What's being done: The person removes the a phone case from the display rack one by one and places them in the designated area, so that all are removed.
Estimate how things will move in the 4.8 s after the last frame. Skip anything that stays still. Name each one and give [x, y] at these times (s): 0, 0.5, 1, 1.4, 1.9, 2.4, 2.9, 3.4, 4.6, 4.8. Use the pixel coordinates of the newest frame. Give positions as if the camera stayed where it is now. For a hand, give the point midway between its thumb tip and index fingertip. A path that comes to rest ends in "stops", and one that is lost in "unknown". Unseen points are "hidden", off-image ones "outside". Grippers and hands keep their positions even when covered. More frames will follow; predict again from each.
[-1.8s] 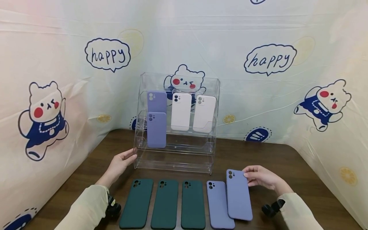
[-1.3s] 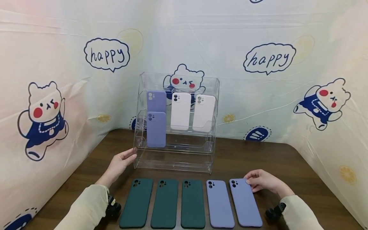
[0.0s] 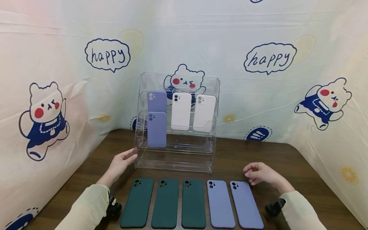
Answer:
purple phone case: [157, 130] [157, 130] [157, 130] [157, 130] [157, 130] [157, 130] [157, 130] [157, 131] [188, 134] [198, 138]
right hand: [240, 174] [229, 151] [205, 129] [188, 118] [169, 112] [157, 114] [157, 115] [157, 118] [195, 117] [204, 121]

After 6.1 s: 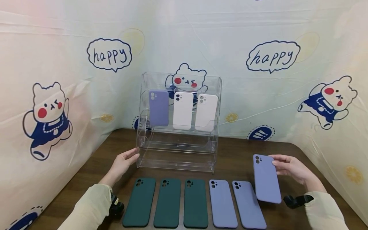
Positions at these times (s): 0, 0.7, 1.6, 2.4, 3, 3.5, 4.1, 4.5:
purple phone case: [267, 179] [273, 201] [274, 204] [271, 206] stops
right hand: [266, 161] [267, 181] [267, 186] [266, 157] [248, 120] [231, 101] [212, 98] [210, 100]

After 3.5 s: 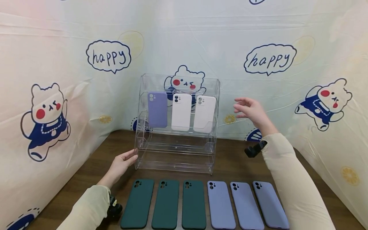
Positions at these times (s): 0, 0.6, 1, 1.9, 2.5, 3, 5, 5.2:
white phone case: [204, 114] [204, 114] [204, 115] [204, 116] [209, 103] [228, 105] [296, 200] [296, 204]
right hand: [229, 103] [210, 100] [209, 101] [207, 105] [214, 93] [235, 94] [289, 182] [289, 187]

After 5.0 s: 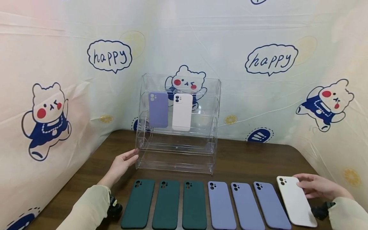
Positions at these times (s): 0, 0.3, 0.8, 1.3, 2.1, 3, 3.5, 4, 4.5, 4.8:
right hand: [289, 182] [290, 188] [290, 189] [290, 186] [266, 134] [209, 101] [190, 104] [185, 104] [183, 113] [183, 114]

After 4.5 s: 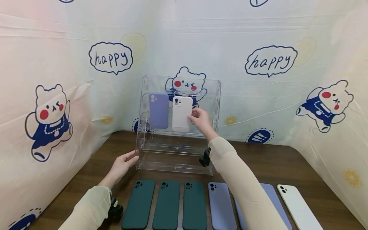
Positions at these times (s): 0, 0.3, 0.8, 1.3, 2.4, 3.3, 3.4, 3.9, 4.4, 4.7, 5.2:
white phone case: [182, 114] [182, 115] [192, 104] [218, 104] [239, 143] [239, 164] [238, 164] stops
right hand: [183, 114] [183, 115] [193, 106] [219, 106] [241, 143] [240, 163] [239, 164] [240, 165] [240, 162] [238, 146] [227, 119]

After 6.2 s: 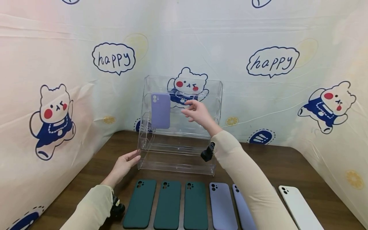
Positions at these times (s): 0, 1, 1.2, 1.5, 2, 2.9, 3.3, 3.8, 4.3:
purple phone case: [160, 111] [160, 111] [160, 112] [159, 113] [166, 106] [207, 100] [231, 107] [252, 128] [261, 153]
right hand: [178, 107] [162, 112] [161, 113] [160, 115] [166, 109] [208, 105] [232, 111] [254, 131] [263, 155]

